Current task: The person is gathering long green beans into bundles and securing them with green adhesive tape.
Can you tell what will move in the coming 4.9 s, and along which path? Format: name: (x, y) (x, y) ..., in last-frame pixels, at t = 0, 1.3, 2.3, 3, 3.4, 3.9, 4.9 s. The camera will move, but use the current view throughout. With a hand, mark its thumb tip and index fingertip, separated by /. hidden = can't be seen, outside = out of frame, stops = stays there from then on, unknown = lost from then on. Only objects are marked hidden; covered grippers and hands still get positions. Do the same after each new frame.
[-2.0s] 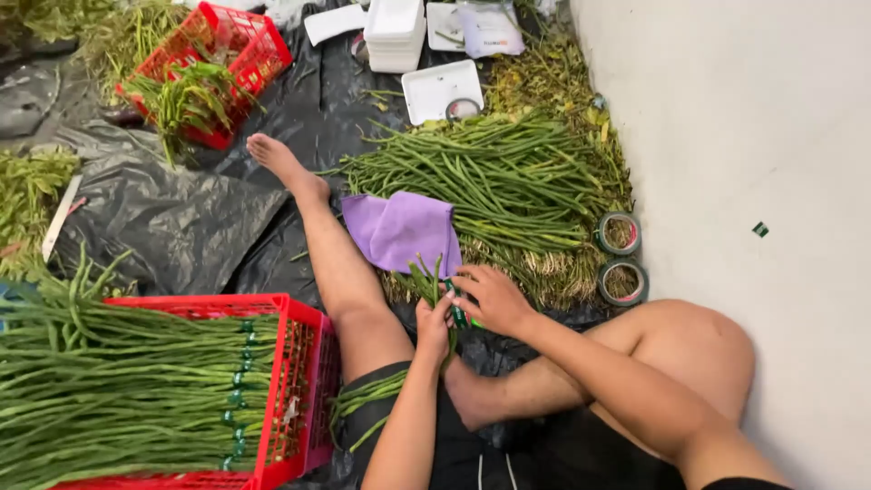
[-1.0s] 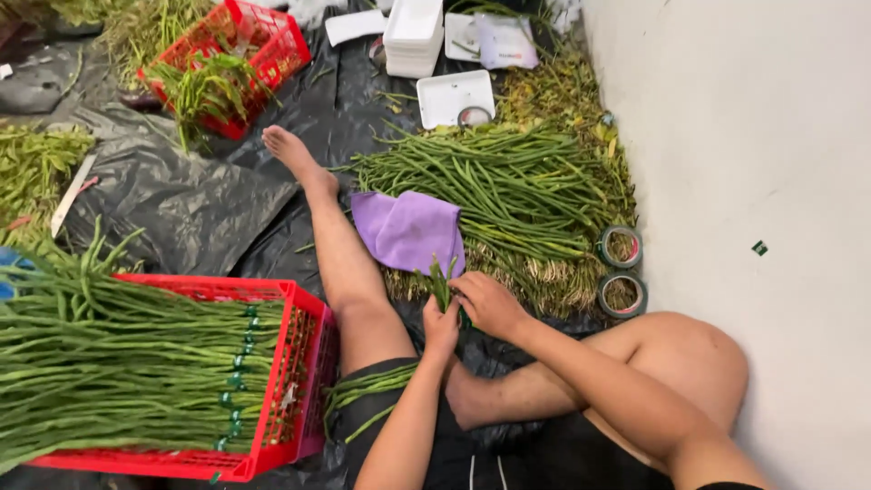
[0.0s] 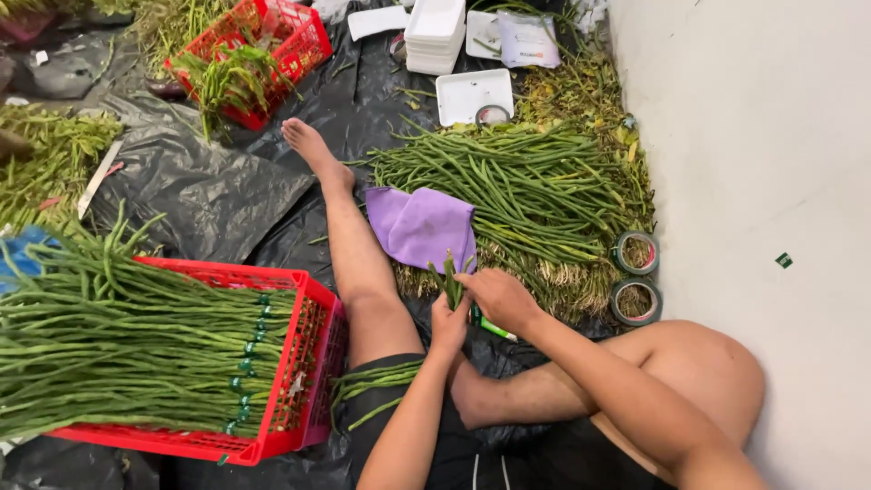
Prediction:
bundle of long green beans: (450, 305) (438, 298) (448, 291) (460, 291) (460, 293) (460, 290) (465, 297)
roll of green tape: (475, 313) (462, 306) hidden hidden (492, 286) (488, 285) (498, 283)
left hand: (468, 296)/(471, 297) (461, 289)/(460, 282) (464, 293)/(465, 290) (490, 282)/(482, 249) (485, 281)/(480, 248) (483, 276)/(489, 260) (485, 289)/(491, 284)
right hand: (471, 288)/(457, 274) (458, 289)/(427, 248) (457, 278)/(431, 270) (483, 271)/(471, 256) (493, 265)/(476, 257) (492, 271)/(467, 261) (496, 274)/(470, 260)

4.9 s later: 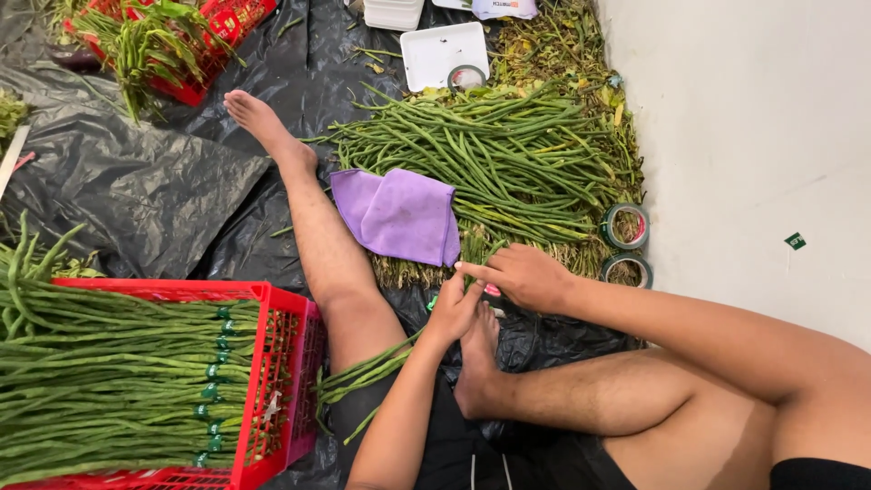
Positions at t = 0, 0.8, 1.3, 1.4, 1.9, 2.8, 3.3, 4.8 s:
roll of green tape: (491, 291) (492, 296) (486, 299) (485, 299) (482, 300) hidden hidden (471, 236)
left hand: (475, 288)/(481, 280) (473, 287)/(481, 280) (476, 279)/(485, 280) (476, 278)/(483, 273) (473, 280)/(484, 282) (483, 303)/(487, 303) (478, 288)/(489, 285) (471, 278)/(461, 258)
right hand: (489, 280)/(458, 266) (490, 285)/(461, 271) (494, 294)/(463, 267) (494, 295)/(463, 268) (492, 298)/(463, 271) (502, 296)/(462, 279) (493, 293)/(470, 268) (493, 256)/(484, 207)

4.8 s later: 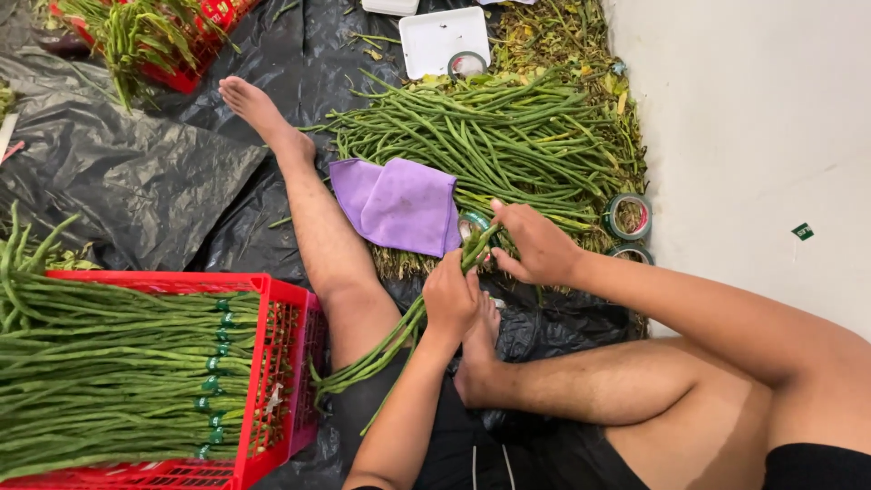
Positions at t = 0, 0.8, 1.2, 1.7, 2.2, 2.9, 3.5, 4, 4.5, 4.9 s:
roll of green tape: (475, 226) (470, 247) (469, 244) (476, 246) (472, 240) (469, 236) (493, 265) (489, 275) (493, 288) (499, 293)
left hand: (474, 269)/(464, 249) (483, 273)/(474, 251) (485, 272)/(477, 253) (488, 276)/(478, 257) (485, 272)/(474, 256) (482, 270)/(474, 259) (462, 258)/(444, 245) (472, 265)/(471, 260) (470, 273)/(479, 262) (475, 274)/(485, 272)
right hand: (496, 246)/(489, 197) (480, 262)/(471, 228) (487, 255)/(478, 238) (483, 254)/(479, 246) (485, 244)/(481, 242) (487, 243)/(481, 232) (502, 244)/(486, 236) (488, 267)/(477, 264) (495, 272)/(463, 266) (494, 280)/(458, 266)

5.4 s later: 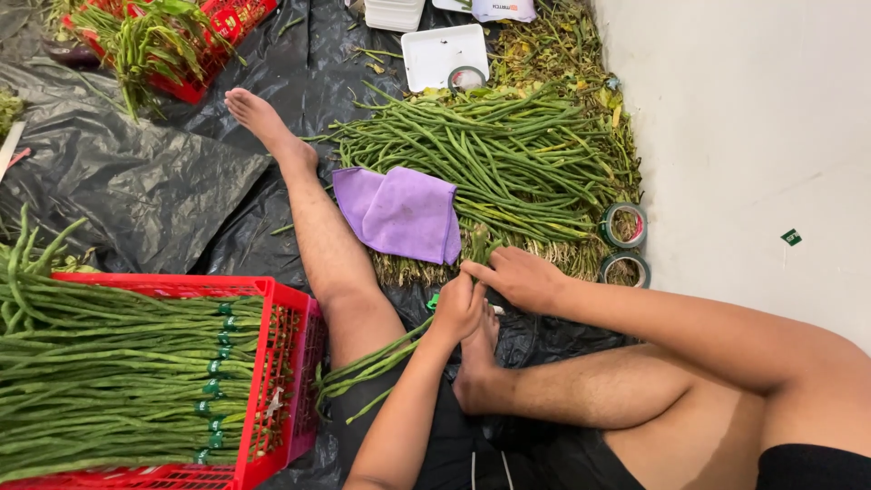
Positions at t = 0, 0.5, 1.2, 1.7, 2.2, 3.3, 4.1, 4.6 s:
bundle of long green beans: (457, 299) (460, 299) (465, 301) (462, 300) (467, 302) (454, 294) (438, 295) (433, 287)
roll of green tape: hidden hidden hidden hidden hidden hidden (466, 302) (453, 288)
left hand: (478, 284)/(476, 270) (480, 283)/(469, 257) (493, 288)/(490, 259) (486, 280)/(489, 276) (497, 280)/(493, 270) (467, 270)/(475, 269) (455, 267)/(466, 272) (442, 271)/(457, 255)
right hand: (487, 280)/(464, 263) (498, 279)/(472, 254) (499, 274)/(485, 255) (502, 269)/(485, 253) (510, 269)/(500, 258) (475, 292)/(455, 265) (463, 280)/(470, 285) (442, 269)/(447, 269)

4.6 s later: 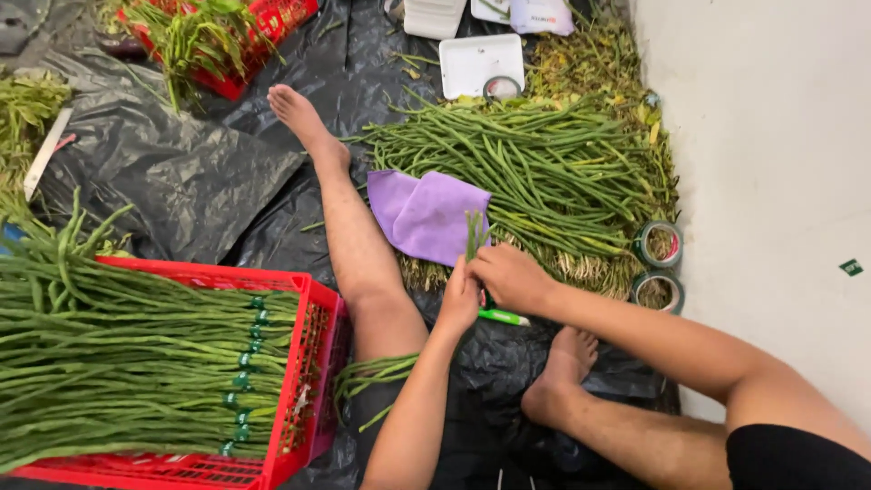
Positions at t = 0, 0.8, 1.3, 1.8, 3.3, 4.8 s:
bundle of long green beans: (461, 293) (478, 309) (482, 305) (472, 300) (485, 305) (494, 308)
roll of green tape: (485, 295) (517, 318) (510, 311) (508, 275) (518, 306) hidden
left hand: (470, 278)/(487, 262) (511, 293)/(509, 290) (502, 291)/(511, 291) (482, 279)/(499, 275) (501, 286)/(517, 285) (515, 285)/(527, 296)
right hand: (475, 275)/(479, 275) (519, 303)/(516, 298) (514, 296)/(508, 287) (510, 292)/(503, 286) (529, 289)/(515, 283) (542, 277)/(512, 264)

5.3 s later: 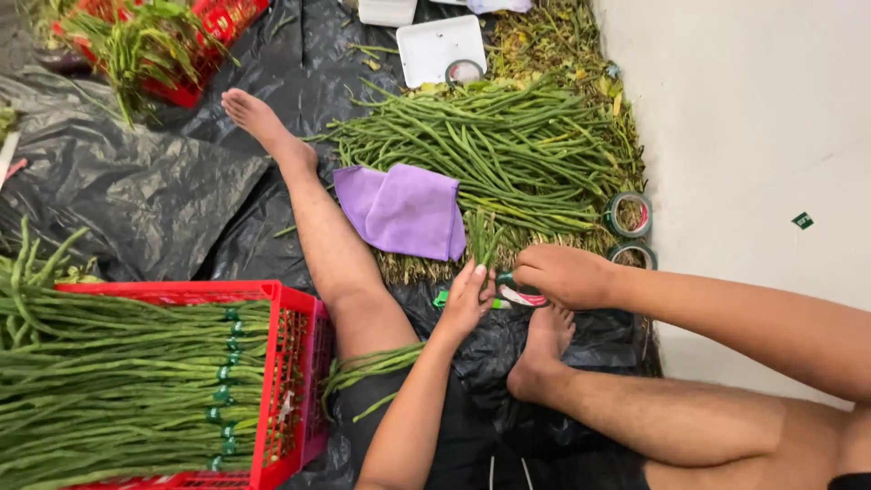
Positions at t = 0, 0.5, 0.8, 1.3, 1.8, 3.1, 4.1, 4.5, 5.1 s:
bundle of long green beans: (467, 294) (466, 297) (472, 300) (474, 302) (460, 294) (504, 343) (351, 331) (378, 279) (447, 288)
roll of green tape: (521, 291) (502, 296) (503, 294) (502, 298) (502, 272) hidden (498, 270) (499, 238) hidden
left hand: (480, 266)/(495, 277) (481, 266)/(495, 277) (489, 270)/(501, 282) (492, 272)/(509, 275) (470, 267)/(480, 276) (565, 347)/(592, 310) (379, 302)/(365, 277) (397, 224)/(386, 202) (481, 254)/(476, 233)
right hand: (529, 283)/(523, 281) (519, 295)/(515, 294) (523, 307)/(497, 297) (506, 288)/(498, 286) (507, 255)/(487, 243) (462, 211)/(454, 214) (490, 250)/(493, 244) (507, 253)/(498, 254) (434, 317)/(435, 319)

